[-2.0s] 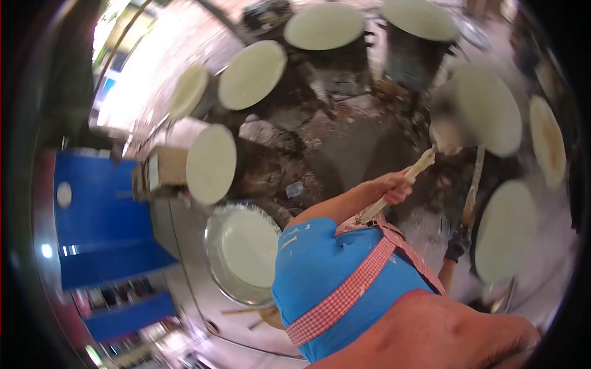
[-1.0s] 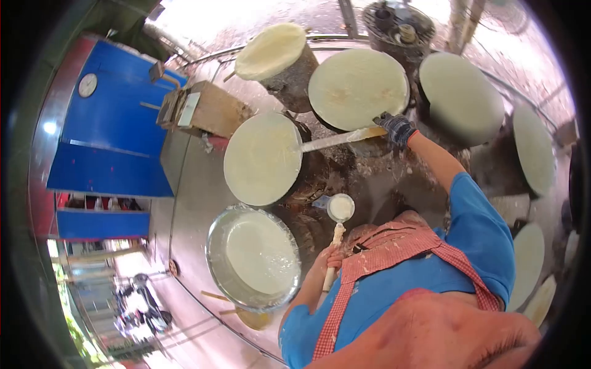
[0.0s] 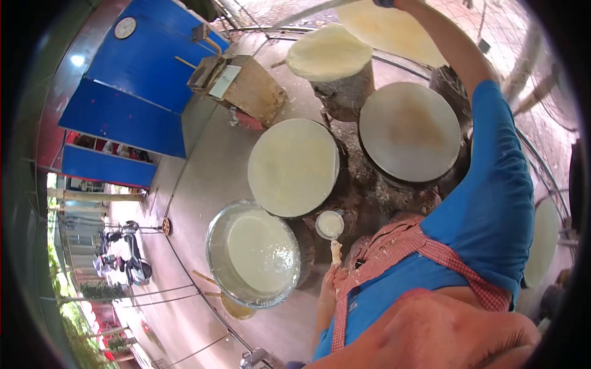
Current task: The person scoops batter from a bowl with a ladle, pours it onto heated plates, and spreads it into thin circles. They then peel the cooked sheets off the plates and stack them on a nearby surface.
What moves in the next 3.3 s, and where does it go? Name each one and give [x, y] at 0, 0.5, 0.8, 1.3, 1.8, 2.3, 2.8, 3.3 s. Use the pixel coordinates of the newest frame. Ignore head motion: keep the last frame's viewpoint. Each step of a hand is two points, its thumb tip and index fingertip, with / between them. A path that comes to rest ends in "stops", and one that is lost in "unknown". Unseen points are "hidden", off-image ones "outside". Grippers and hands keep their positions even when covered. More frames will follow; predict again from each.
metal ladle with wooden handle: [334, 247] [332, 238] [331, 237] [284, 266] [272, 280] [175, 310] [208, 310] [327, 244]
long flat wooden spatula: [319, 9] [362, 1] [373, 19] [288, 99] [267, 254] [207, 260] [255, 267] [374, 235]
thin round cooked sheet: [392, 30] [323, 41] [330, 55] stops
left hand: [339, 263]/[342, 256] [338, 254]/[340, 245] [335, 249]/[336, 240] [294, 276]/[294, 269] [276, 277]/[276, 281] [180, 311]/[182, 313] [208, 312]/[209, 318] [320, 243]/[333, 244]
right hand: outside [362, 16]/[364, 20] [367, 45]/[371, 48] [318, 95]/[320, 93] [276, 239]/[275, 232] [234, 259]/[231, 246] [287, 261]/[288, 253] [407, 260]/[411, 253]

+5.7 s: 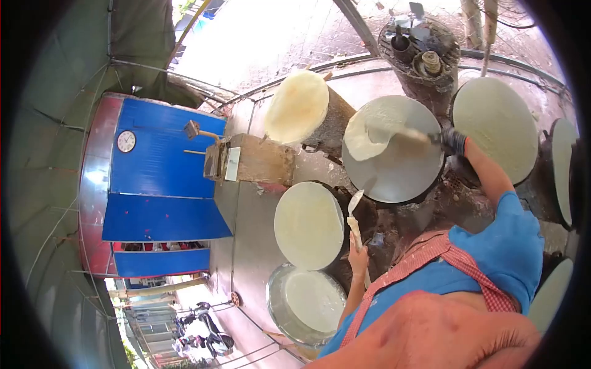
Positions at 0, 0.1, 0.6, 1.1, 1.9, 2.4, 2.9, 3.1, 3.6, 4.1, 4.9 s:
metal ladle with wooden handle: [355, 227] [356, 234] [365, 251] [367, 264] [368, 278] [355, 291] [350, 306] [346, 309] [373, 284] [377, 274] [361, 271]
long flat wooden spatula: [406, 133] [391, 130] [392, 154] [398, 163] [385, 173] [407, 215] [393, 206] [430, 187] [430, 170] [432, 147] [419, 144]
left hand: [364, 248]/[350, 232] [369, 254]/[355, 239] [380, 270]/[364, 260] [381, 280]/[367, 271] [383, 294]/[367, 286] [363, 306]/[356, 294] [354, 321]/[354, 327] [352, 325]/[354, 332] [371, 302]/[371, 310] [377, 291]/[379, 299] [361, 281]/[360, 286]
right hand: [432, 140]/[431, 141] [427, 135]/[426, 137] [428, 139]/[425, 141] [429, 135]/[427, 138] [419, 132]/[419, 135] [437, 239]/[436, 232] [429, 227]/[429, 221] [447, 223]/[448, 218] [443, 196]/[444, 187] [439, 143]/[442, 136] [443, 156]/[443, 150]

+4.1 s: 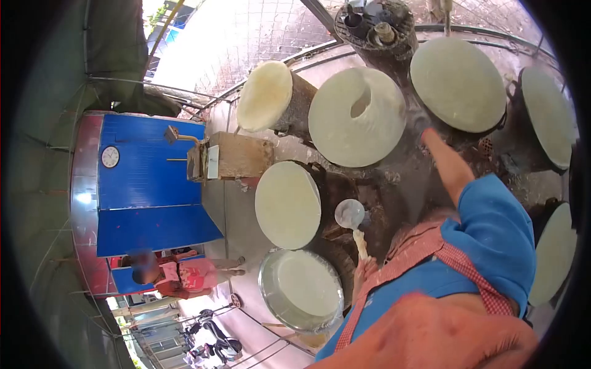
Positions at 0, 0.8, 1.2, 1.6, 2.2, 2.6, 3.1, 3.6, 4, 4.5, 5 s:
metal ladle with wooden handle: [358, 238] [342, 238] [329, 179] [345, 174] [399, 235] [471, 269] [472, 245] [477, 219] [506, 200] [504, 169] [508, 162]
long flat wooden spatula: [392, 106] [380, 105] [391, 121] [383, 151] [474, 185] [528, 298] [541, 241] [549, 199] [541, 137] [524, 81] hidden
left hand: [361, 256]/[365, 265] [343, 248]/[343, 253] [332, 185]/[334, 190] [349, 177]/[351, 179] [392, 249]/[400, 244] [464, 269]/[469, 275] [467, 248]/[468, 255] [471, 223]/[475, 228] [500, 204]/[504, 205] [501, 176]/[496, 176] [505, 168]/[501, 167]
right hand: [399, 101]/[402, 95] [405, 112]/[405, 108] [423, 130]/[419, 121] [418, 176]/[413, 167] [474, 249]/[479, 240] [497, 321]/[501, 320] [522, 276]/[524, 276] [541, 246]/[544, 244] [549, 185]/[552, 182] [556, 122]/[556, 119] unknown

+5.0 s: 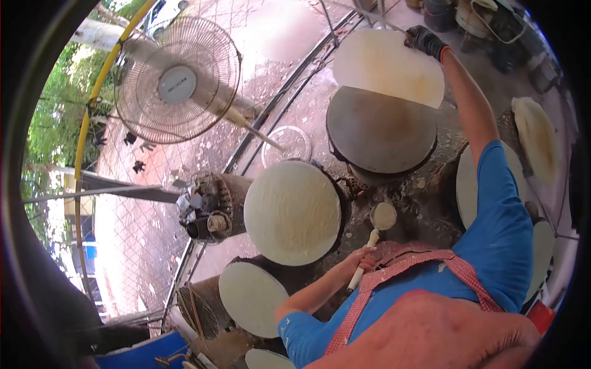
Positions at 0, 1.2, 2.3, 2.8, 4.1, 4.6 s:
metal ladle with wooden handle: [372, 240] [438, 248] outside outside [362, 323] [391, 120]
long flat wooden spatula: [374, 17] hidden outside outside [397, 275] [448, 153]
thin round cooked sheet: [388, 67] [532, 138] hidden hidden [538, 140] [538, 140]
left hand: [373, 248]/[369, 253] [434, 258]/[437, 255] outside outside [360, 323]/[365, 326] [397, 132]/[391, 122]
right hand: [405, 40]/[409, 39] [555, 169]/[554, 171] outside outside [441, 273]/[443, 265] [462, 178]/[463, 164]

